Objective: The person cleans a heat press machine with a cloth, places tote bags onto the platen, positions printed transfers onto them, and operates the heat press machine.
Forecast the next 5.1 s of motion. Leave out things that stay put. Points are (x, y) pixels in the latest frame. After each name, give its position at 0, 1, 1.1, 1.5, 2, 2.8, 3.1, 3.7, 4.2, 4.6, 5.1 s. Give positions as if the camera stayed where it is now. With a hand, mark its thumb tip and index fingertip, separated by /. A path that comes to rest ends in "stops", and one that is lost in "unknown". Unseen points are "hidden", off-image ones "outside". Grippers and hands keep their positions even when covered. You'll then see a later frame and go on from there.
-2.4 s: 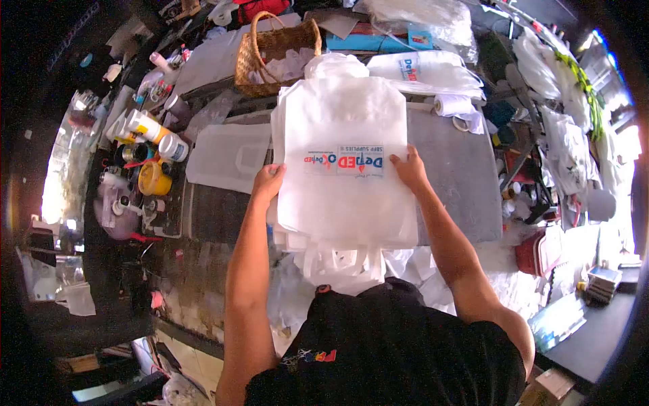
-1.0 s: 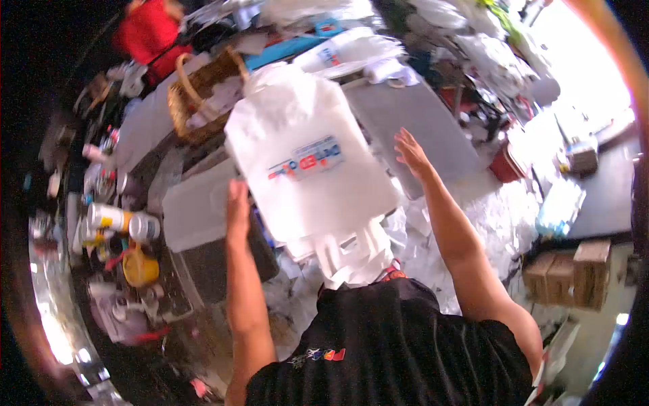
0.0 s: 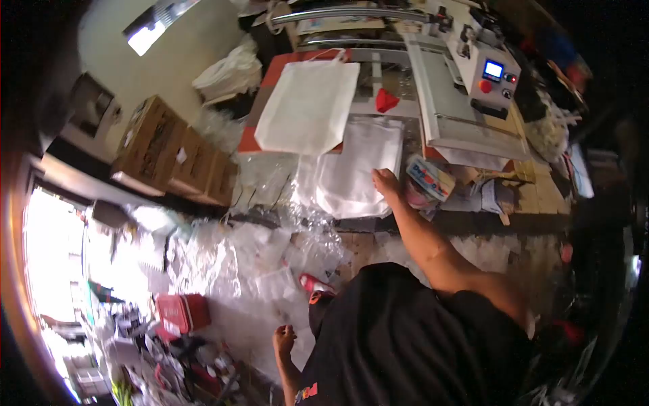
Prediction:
plain white tote bag: (308, 106) (306, 102) (302, 96) (238, 14) (291, 103) (292, 106) (293, 108) (300, 101) stops
red cloth: (385, 100) (385, 100) (385, 100) (385, 100) (385, 100) (385, 100) (385, 100) (385, 100) (397, 83) (432, 37) (435, 38)
left hand: (290, 325)/(289, 326) (269, 114)/(264, 114) (261, 93)/(258, 94) (180, 38)/(182, 32) (249, 122)/(250, 117) (247, 125)/(247, 120) (249, 127)/(248, 121) (353, 89)/(351, 86) (395, 83)/(395, 81) (432, 40)/(431, 37) (434, 37)/(434, 34)
right hand: (373, 169)/(376, 181) (342, 114)/(351, 115) (342, 103)/(351, 97) outside (327, 120)/(329, 113) (326, 122)/(330, 114) (327, 124)/(332, 117) (470, 99)/(479, 98) (476, 101)/(479, 99) stops

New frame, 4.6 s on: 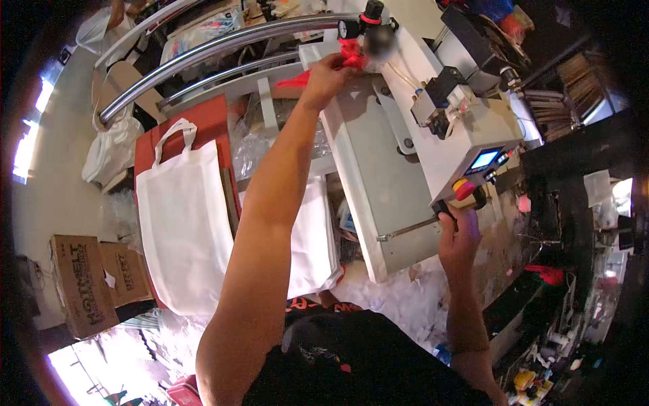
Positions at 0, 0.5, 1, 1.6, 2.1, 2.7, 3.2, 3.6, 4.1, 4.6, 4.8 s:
red cloth: (349, 56) (354, 54) (355, 54) (355, 53) (355, 53) (354, 54) (314, 68) (323, 80) (293, 115) (350, 85) (355, 87)
left hand: (350, 66)/(347, 55) (354, 57)/(352, 48) (355, 56)/(354, 48) (359, 55)/(355, 49) (357, 57)/(355, 49) (358, 60)/(353, 51) (312, 80)/(312, 62) (317, 92)/(316, 69) (293, 77)/(290, 71) (354, 65)/(358, 60) (358, 60)/(359, 56)

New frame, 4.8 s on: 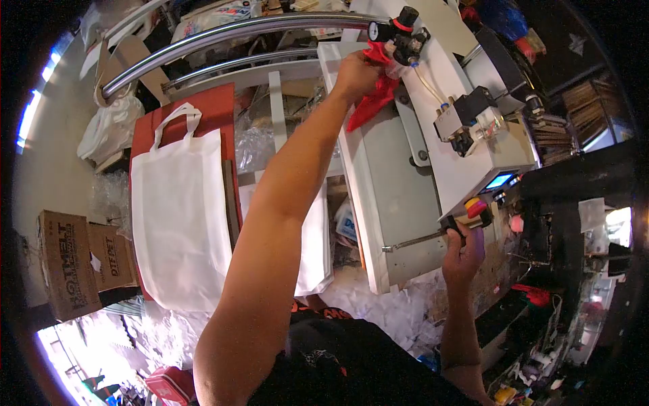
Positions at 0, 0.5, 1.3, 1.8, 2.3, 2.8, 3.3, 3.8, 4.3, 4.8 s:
red cloth: (374, 91) (377, 88) (378, 89) (376, 92) (377, 94) (377, 94) (377, 95) (377, 95) (376, 93) (357, 75)
left hand: (381, 65)/(382, 61) (381, 61)/(379, 56) (383, 69)/(379, 64) (378, 68)/(381, 61) (392, 68)/(381, 58) (391, 70)/(380, 61) (388, 68)/(381, 58) (390, 62)/(382, 57) (381, 62)/(381, 61) (348, 59)/(342, 50)

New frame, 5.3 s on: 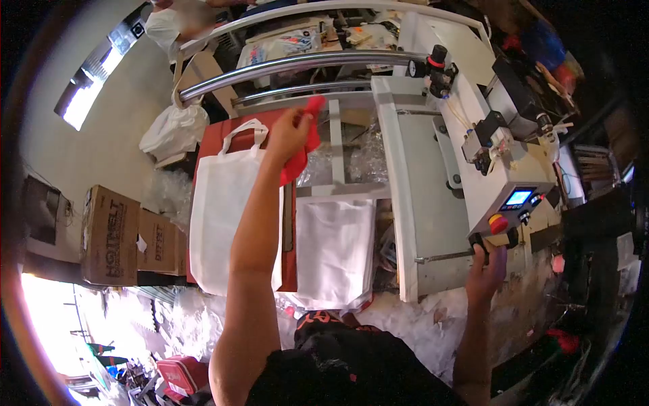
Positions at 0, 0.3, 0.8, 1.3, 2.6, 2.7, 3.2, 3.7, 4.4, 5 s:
red cloth: (305, 143) (334, 161) stops
left hand: (305, 113)/(303, 109) (341, 174)/(345, 163) (344, 180)/(345, 176) (340, 248)/(343, 234) (191, 272)/(187, 262) (190, 270)/(188, 261) (191, 272)/(187, 265) stops
right hand: (480, 247)/(485, 242) (479, 247)/(485, 242) (481, 249)/(487, 242) (482, 252)/(486, 246) (259, 273)/(254, 259) (262, 270)/(256, 257) (269, 274)/(265, 263) (270, 283)/(269, 268) stops

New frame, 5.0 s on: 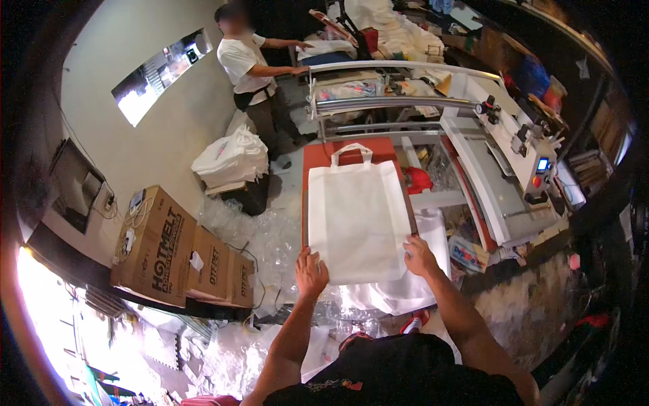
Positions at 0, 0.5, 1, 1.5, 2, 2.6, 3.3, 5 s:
left hand: (321, 263)/(316, 255) (321, 262)/(316, 254) (321, 262)/(317, 253) (311, 259)/(312, 254) (320, 343)/(322, 342) (380, 381)/(373, 383) (399, 371)/(395, 369) (247, 372)/(250, 364)
right hand: (407, 256)/(406, 245) (408, 254)/(406, 245) (408, 255)/(406, 244) (412, 253)/(411, 244) (477, 295)/(477, 296) (473, 264)/(476, 264) (485, 264)/(486, 264) (377, 262)/(374, 261)

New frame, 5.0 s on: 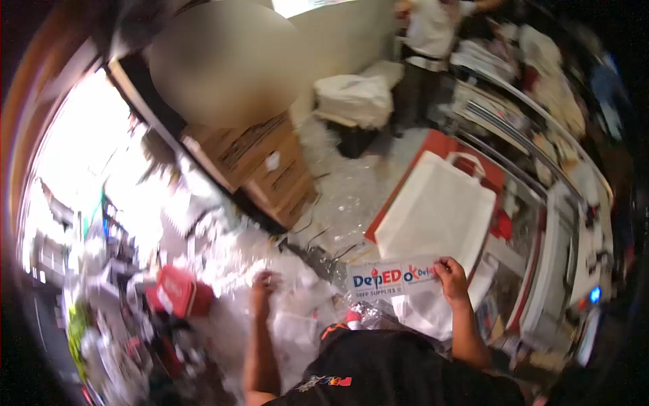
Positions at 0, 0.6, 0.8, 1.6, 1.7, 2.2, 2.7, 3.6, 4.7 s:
DepED logo transfer film: (393, 278) (424, 268) (425, 258) (445, 216) (445, 217) (441, 214) (437, 217) (437, 217) hidden
left hand: (253, 280)/(261, 275) (398, 259)/(394, 245) (402, 247)/(399, 229) (417, 213)/(419, 200) (416, 214)/(419, 202) (410, 213)/(412, 205) (314, 258)/(310, 247) outside unknown
right hand: (437, 267)/(435, 264) (462, 279)/(459, 278) (463, 268)/(461, 268) (461, 239)/(473, 232) (461, 239)/(474, 232) (460, 239)/(471, 230) (457, 237)/(468, 232) (353, 301)/(351, 294) (200, 328)/(203, 328)

